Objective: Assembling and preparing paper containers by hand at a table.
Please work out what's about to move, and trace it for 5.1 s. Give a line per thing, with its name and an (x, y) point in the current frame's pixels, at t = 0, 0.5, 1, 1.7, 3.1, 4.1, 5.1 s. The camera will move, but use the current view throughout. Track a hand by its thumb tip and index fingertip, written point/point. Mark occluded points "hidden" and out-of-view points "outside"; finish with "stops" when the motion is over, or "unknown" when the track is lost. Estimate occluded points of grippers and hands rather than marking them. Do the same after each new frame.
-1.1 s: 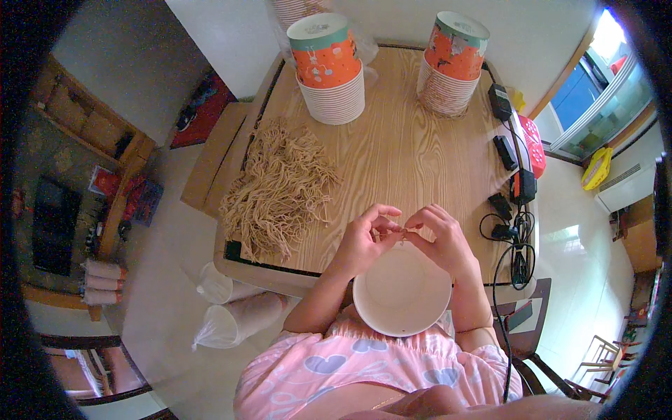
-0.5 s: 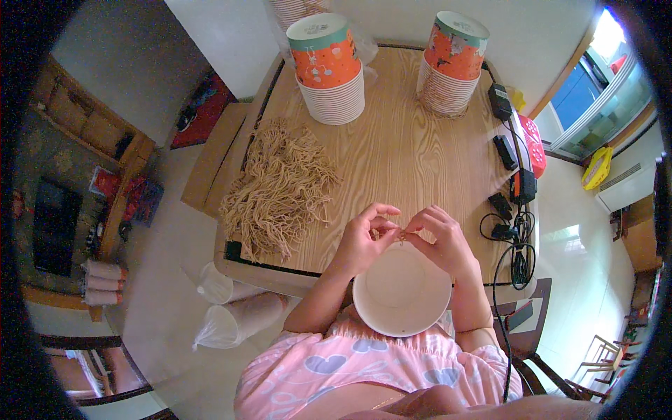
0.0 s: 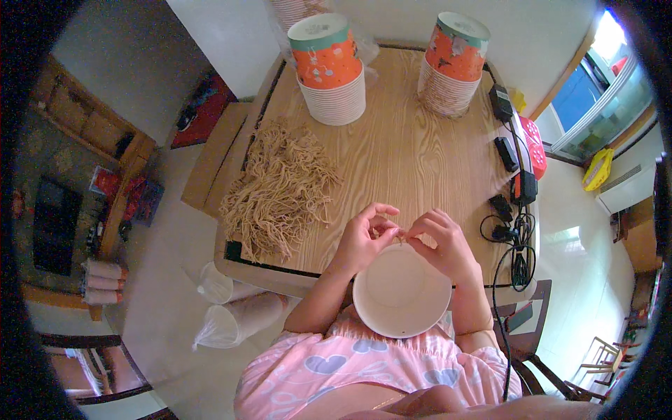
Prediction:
piece of tan twine: (401, 236) (403, 235) (404, 234) (404, 232) (404, 220) (403, 229) (400, 227)
right hand: (413, 240)/(416, 234) (415, 238)/(416, 229) (414, 233)/(416, 228) (409, 239)/(412, 232) (412, 219)/(408, 209) (411, 226)/(409, 224) (405, 225)/(407, 223)

